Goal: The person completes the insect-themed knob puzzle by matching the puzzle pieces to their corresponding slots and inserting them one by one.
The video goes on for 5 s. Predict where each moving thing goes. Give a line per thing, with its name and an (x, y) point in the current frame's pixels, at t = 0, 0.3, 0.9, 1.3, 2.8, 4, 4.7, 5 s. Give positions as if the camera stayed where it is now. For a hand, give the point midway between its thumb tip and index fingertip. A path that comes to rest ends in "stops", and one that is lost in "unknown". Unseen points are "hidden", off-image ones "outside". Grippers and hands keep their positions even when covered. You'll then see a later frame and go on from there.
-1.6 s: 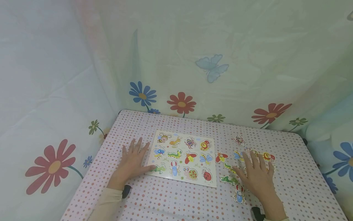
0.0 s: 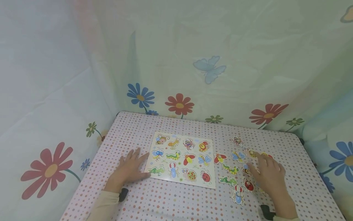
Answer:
striped bee puzzle piece: (247, 168) (247, 168) (247, 168) (247, 170) (239, 163) (192, 146) (162, 139) (160, 139)
right hand: (259, 159) (261, 159) (261, 163) (257, 168) (247, 163) (203, 145) (173, 137) (170, 137)

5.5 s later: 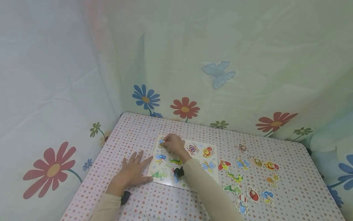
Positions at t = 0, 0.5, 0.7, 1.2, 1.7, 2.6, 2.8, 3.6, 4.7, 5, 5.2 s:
right hand: (171, 143) (171, 143) (171, 143) (172, 141) (182, 143) (213, 152) (223, 153) (254, 163) (283, 174) (281, 178) (281, 178)

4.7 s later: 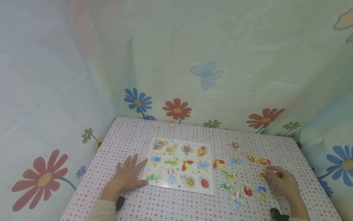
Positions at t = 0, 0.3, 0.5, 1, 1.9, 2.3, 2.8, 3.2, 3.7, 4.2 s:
orange ant puzzle piece: (264, 176) (264, 175) (264, 175) (264, 175) (256, 168) (244, 163) (226, 156) (212, 152) (193, 147) (176, 145)
right hand: (275, 169) (274, 172) (273, 173) (272, 173) (265, 166) (252, 160) (234, 154) (220, 151) (200, 146) (184, 144)

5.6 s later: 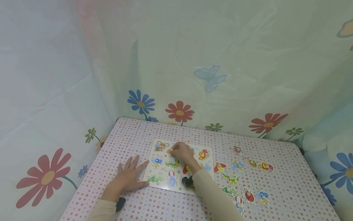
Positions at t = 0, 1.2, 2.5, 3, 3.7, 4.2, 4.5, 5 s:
right hand: (179, 151) (194, 146) (240, 139) (248, 140) (247, 149) stops

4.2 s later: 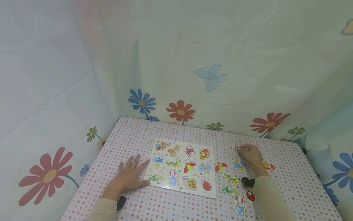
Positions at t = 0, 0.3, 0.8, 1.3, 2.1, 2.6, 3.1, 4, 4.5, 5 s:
brown spider puzzle piece: (238, 149) (238, 148) (238, 148) (235, 147) (221, 146) (209, 145) (198, 147) (189, 151) stops
right hand: (248, 149) (248, 149) (248, 149) (245, 147) (230, 145) (219, 145) (208, 146) (198, 151) stops

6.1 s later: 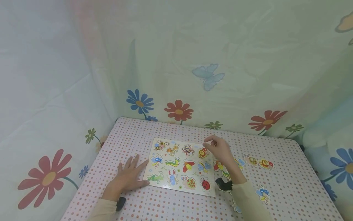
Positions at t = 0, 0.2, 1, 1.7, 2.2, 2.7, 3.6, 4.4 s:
yellow and red bug puzzle piece: (266, 163) (266, 163) (266, 163) (266, 163) (266, 163) (264, 163) (264, 163) (258, 161)
right hand: (212, 143) (217, 144) (238, 148) (267, 153) (278, 160) (277, 165) (277, 166) (270, 163)

